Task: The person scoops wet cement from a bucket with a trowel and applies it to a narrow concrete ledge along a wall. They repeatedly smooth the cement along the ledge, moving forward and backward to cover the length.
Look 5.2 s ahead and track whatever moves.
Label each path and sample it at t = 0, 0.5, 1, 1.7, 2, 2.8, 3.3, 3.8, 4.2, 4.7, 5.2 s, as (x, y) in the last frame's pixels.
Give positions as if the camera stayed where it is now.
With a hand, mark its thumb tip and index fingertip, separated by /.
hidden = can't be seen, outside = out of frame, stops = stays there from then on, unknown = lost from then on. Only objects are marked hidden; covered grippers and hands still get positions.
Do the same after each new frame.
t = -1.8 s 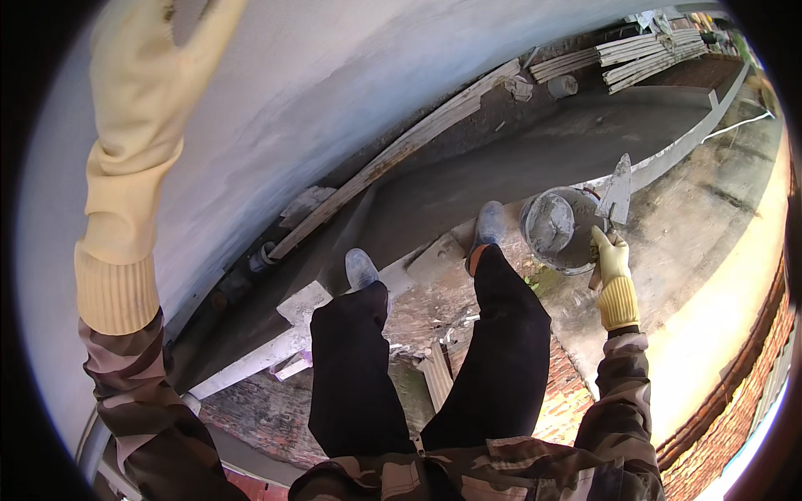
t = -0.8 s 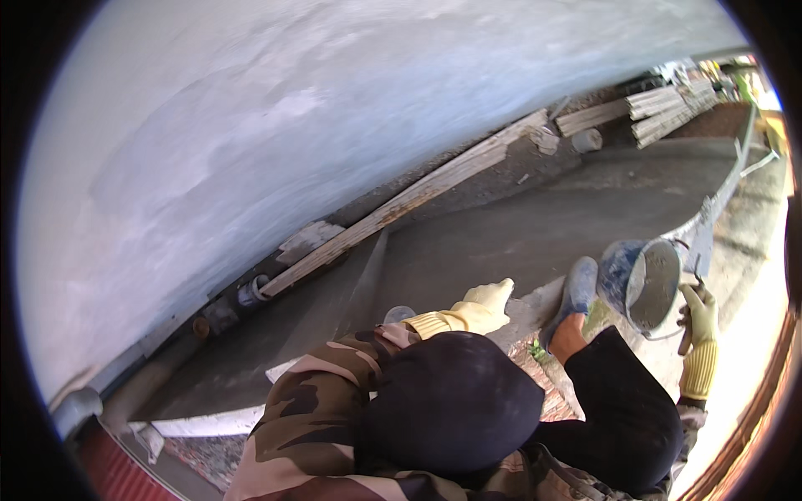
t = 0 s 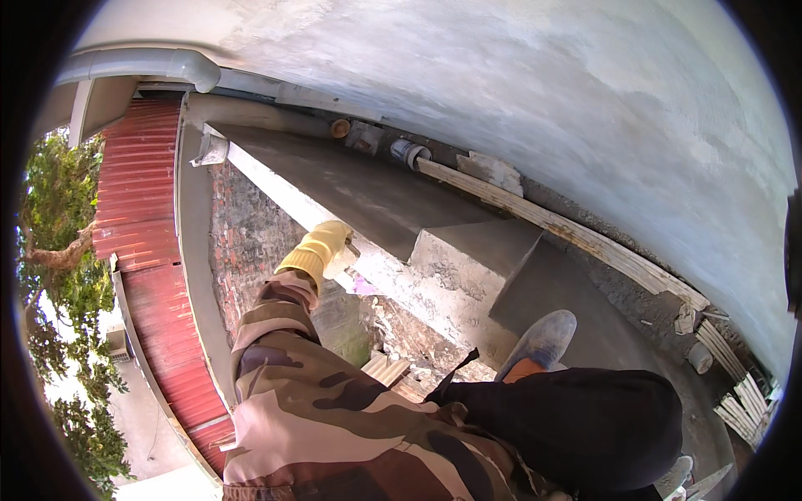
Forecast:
grey mortar bucket with red handle grip: (674, 477) (671, 481) (650, 475) (661, 486) outside (651, 494) (646, 466) (652, 434) (655, 462) (657, 473) (661, 468)
pointed steel trowel with wooden handle: (704, 487) (691, 497) (683, 496) outside outside outside (652, 490) (638, 463) outside (638, 459) (637, 457)
flat cement-covered rectangular block: (340, 258) (347, 244) (389, 265) hidden hidden hidden hidden hidden hidden hidden hidden
left hand: (336, 247)/(344, 239) (373, 259)/(377, 251) (547, 188)/(573, 176) unknown
right hand: (676, 492)/(673, 494) (675, 497)/(672, 499) (663, 500)/outside outside/(661, 498) outside outside (642, 491)/(639, 492) (620, 471)/(620, 473) outside (618, 468)/(617, 465) (617, 474)/(613, 466)

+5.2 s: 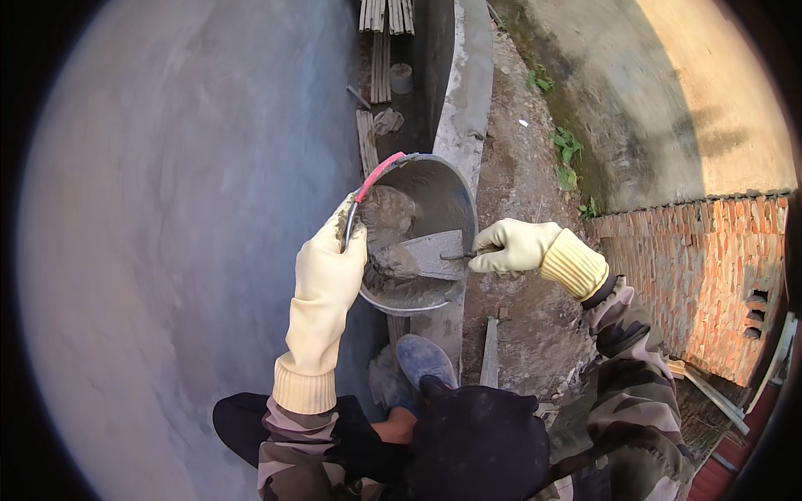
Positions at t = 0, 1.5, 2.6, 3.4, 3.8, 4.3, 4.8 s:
grey mortar bucket with red handle grip: (411, 233) (381, 243) (396, 260) (383, 269) (371, 269) stops
pointed steel trowel with wooden handle: (441, 256) (487, 191) (459, 250) (460, 266) (485, 221) (485, 226) (484, 193)
left hand: (359, 229)/(353, 202) (330, 263)/(323, 245) (356, 269)/(344, 237) (330, 278)/(319, 251) (318, 282)/(309, 261) stops
right hand: (474, 268)/(477, 267) (502, 198)/(506, 202) (493, 276)/(498, 265) (496, 293)/(486, 294) (467, 248)/(480, 245) (508, 235)/(506, 243) (502, 202)/(506, 207)

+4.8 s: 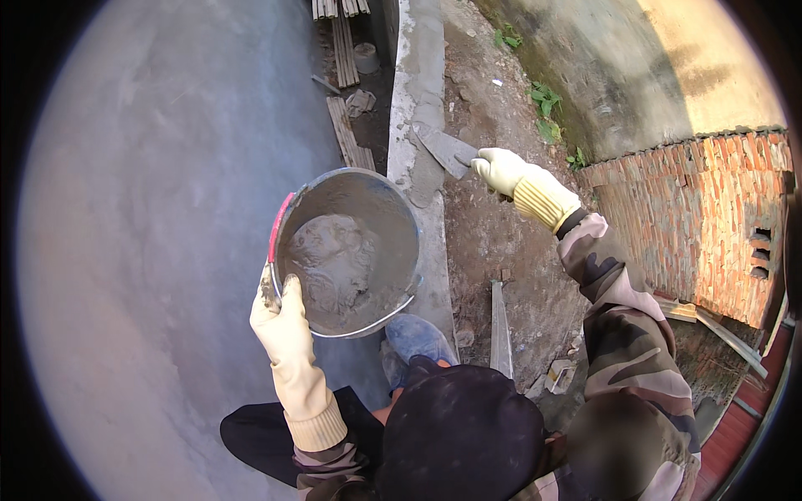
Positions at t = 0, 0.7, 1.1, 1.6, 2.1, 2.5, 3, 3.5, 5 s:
grey mortar bucket with red handle grip: (347, 253) (345, 253) (350, 253) (358, 253) (353, 253) (355, 246) (354, 252) (355, 254) (363, 255)
pointed steel trowel with wooden handle: (454, 157) (439, 134) (452, 138) (444, 164) (440, 129) (462, 194) (431, 196) (442, 205) (441, 203)
right hand: (473, 162)/(479, 167) (454, 134)/(462, 149) (475, 142)/(485, 143) (463, 167)/(469, 165) (454, 132)/(463, 132) (487, 198)/(492, 191) (452, 202)/(459, 200) (464, 210)/(450, 224) (459, 211)/(446, 226)

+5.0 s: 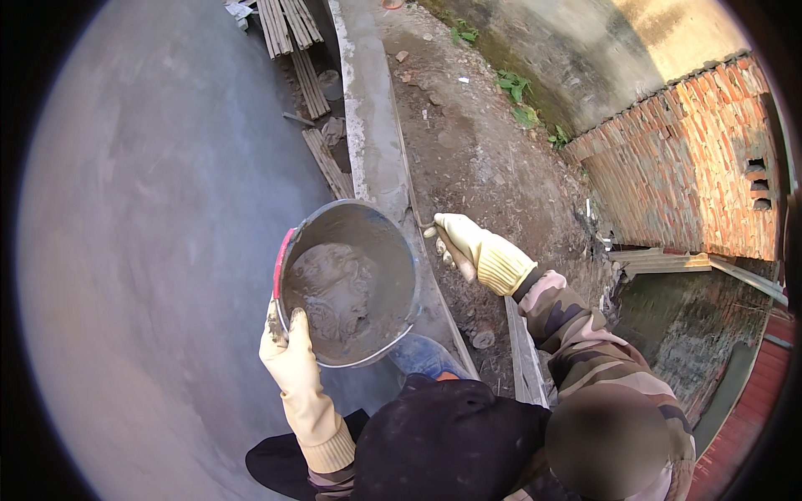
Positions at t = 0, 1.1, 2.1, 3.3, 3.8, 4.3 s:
pointed steel trowel with wooden handle: (419, 215) (424, 231) (432, 229) (434, 244) (409, 148) (417, 146)
right hand: (438, 219)/(428, 237) (442, 229)/(453, 222) (443, 221)/(438, 237) (444, 246)/(446, 257) (417, 158)/(431, 156) (430, 151)/(432, 167)

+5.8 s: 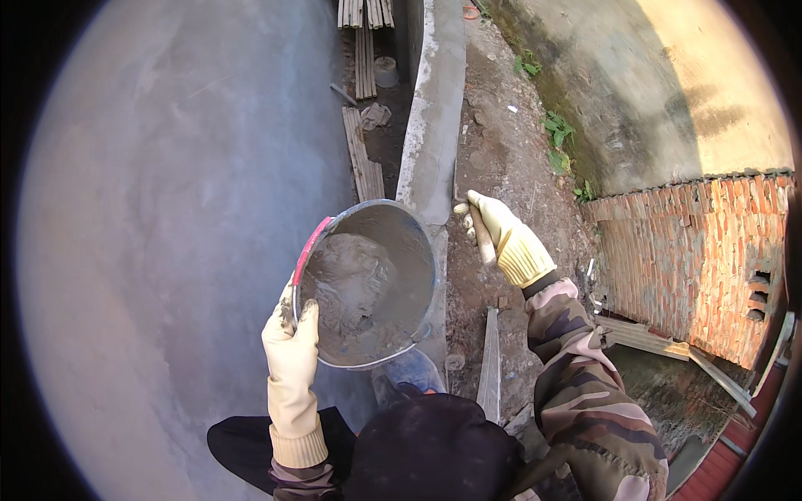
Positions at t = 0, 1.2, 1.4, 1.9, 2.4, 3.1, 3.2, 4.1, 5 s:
grey mortar bucket with red handle grip: (368, 283) (366, 287) (363, 288) (364, 288) (368, 286) (365, 287) (366, 287) (361, 287) (240, 311)
pointed steel trowel with wooden handle: (457, 194) (388, 262) (388, 261) (392, 267) (385, 310) (387, 300) (399, 288) (402, 302) (477, 267)
left hand: (313, 304)/(302, 276) (327, 295)/(320, 265) (326, 299)/(319, 271) (334, 295)/(327, 267) (334, 295)/(327, 266) (339, 297)/(333, 268) (338, 297)/(332, 268) (313, 299)/(306, 268) (177, 332)/(173, 316)
right hand: (472, 193)/(458, 210) (425, 281)/(421, 275) (432, 274)/(431, 267) (423, 285)/(432, 275) (413, 332)/(423, 318) (420, 321)/(428, 304) (430, 305)/(435, 293) (433, 325)/(441, 312) (466, 307)/(479, 305)

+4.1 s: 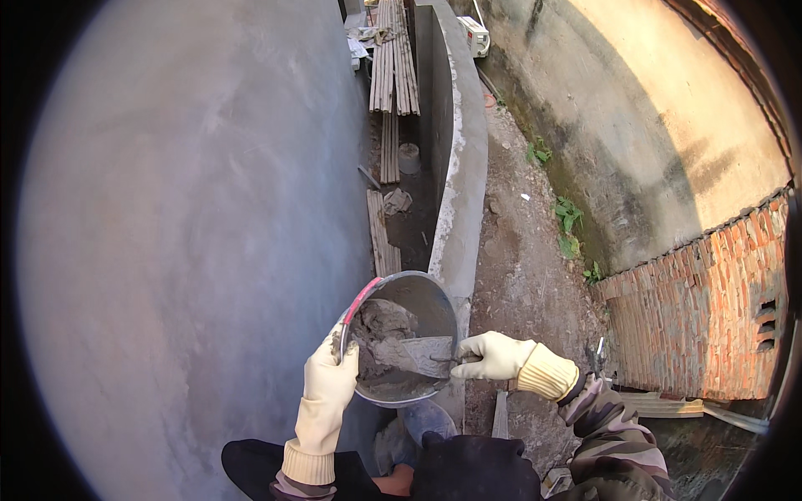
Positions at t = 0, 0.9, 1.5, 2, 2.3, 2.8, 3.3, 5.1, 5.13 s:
grey mortar bucket with red handle grip: (399, 338) (283, 348) (280, 353) (273, 351) (267, 346) (263, 346) (268, 345) (278, 357) (278, 357)
pointed steel trowel with wooden handle: (430, 357) (493, 334) (475, 346) (464, 371) (478, 356) (469, 359) (477, 381) (491, 341) (487, 351)
left hand: (356, 344)/(351, 318) (220, 350)/(215, 337) (222, 355)/(218, 345) (217, 353)/(215, 345) (214, 352)/(212, 343) (210, 351)/(208, 342) (213, 352)/(212, 344) (218, 360)/(214, 351) (218, 360)/(214, 351)
right hand: (457, 375)/(463, 367) (484, 367)/(495, 367) (489, 360)/(499, 358) (483, 380)/(471, 390) (496, 364)/(482, 374) (486, 364)/(470, 375) (493, 390)/(485, 402) (506, 343)/(494, 354) (503, 347)/(490, 358)

